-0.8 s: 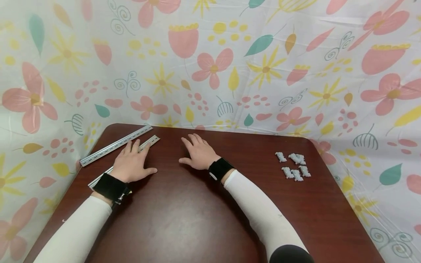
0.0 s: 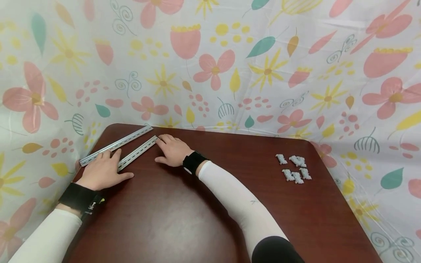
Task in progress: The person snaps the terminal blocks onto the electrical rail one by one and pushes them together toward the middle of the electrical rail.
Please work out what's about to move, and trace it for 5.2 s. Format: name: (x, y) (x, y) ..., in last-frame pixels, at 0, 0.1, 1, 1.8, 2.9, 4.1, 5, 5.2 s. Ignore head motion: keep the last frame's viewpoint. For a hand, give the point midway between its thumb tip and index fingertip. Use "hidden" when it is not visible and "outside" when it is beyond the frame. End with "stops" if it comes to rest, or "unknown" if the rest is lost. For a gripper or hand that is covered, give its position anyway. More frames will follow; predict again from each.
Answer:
slotted metal rail: (124, 162) (124, 162) (123, 164) (126, 165) (160, 157) (195, 164) (199, 169) (199, 169)
left hand: (132, 163) (129, 165) (116, 178) (119, 175) (146, 165) (177, 168) (179, 171) (179, 171)
right hand: (161, 150) (159, 150) (152, 150) (151, 151) (188, 153) (222, 166) (224, 171) (224, 172)

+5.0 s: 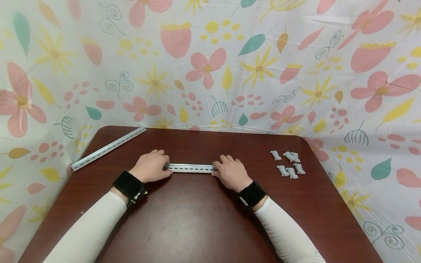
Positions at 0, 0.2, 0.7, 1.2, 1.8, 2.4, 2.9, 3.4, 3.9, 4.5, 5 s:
gray terminal block: (276, 156) (276, 156) (276, 156) (276, 156) (276, 156) (276, 156) (276, 156) (275, 155) (275, 156) (265, 153) (247, 149)
right hand: (219, 170) (219, 170) (220, 172) (220, 171) (223, 169) (264, 153) (283, 155) (284, 158) (283, 159) (273, 159) (255, 152)

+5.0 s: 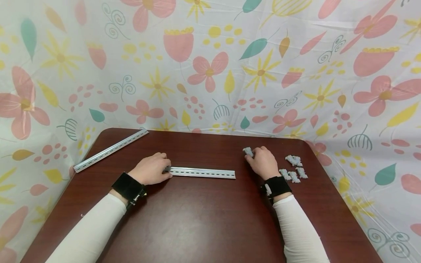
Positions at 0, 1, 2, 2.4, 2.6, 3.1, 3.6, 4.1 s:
gray terminal block: (249, 152) (214, 155) (194, 167) (194, 168) (194, 168) (193, 173) (194, 175) (194, 179)
left hand: (176, 174) (185, 166) (195, 169) (194, 171) (194, 172) (195, 174) (195, 175) (196, 179)
right hand: (257, 155) (223, 159) (202, 171) (201, 173) (201, 174) (202, 173) (201, 179) (202, 183)

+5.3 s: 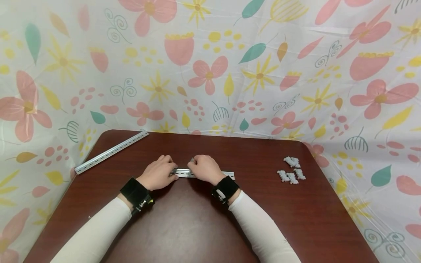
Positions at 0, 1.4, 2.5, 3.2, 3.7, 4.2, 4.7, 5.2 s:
gray terminal block: (193, 162) hidden hidden hidden hidden (189, 172) stops
right hand: (201, 167) (194, 172) (195, 175) (194, 177) (195, 177) (195, 174) (219, 162) (250, 161)

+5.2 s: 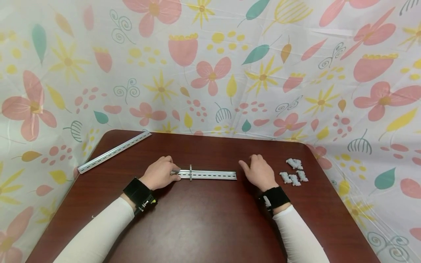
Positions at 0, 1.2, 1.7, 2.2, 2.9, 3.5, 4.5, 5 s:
gray terminal block: (286, 178) hidden (284, 177) (283, 177) (279, 176) (271, 169) (253, 163) (241, 163)
right hand: (252, 162) (288, 174) (290, 180) (290, 181) (288, 179) (277, 169) (258, 163) (246, 163)

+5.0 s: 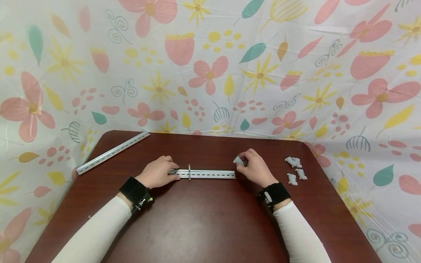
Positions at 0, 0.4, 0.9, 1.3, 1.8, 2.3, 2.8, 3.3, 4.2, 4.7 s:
gray terminal block: (239, 161) (230, 160) (216, 160) (205, 164) (197, 171) (194, 174) (193, 175) (194, 178) (196, 183) (198, 182)
left hand: (185, 174) (187, 167) (190, 163) (194, 166) (196, 171) (196, 176) (195, 176) (195, 177) (196, 181) (195, 175)
right hand: (245, 162) (235, 161) (221, 161) (210, 165) (201, 172) (199, 175) (199, 175) (201, 178) (205, 184) (206, 182)

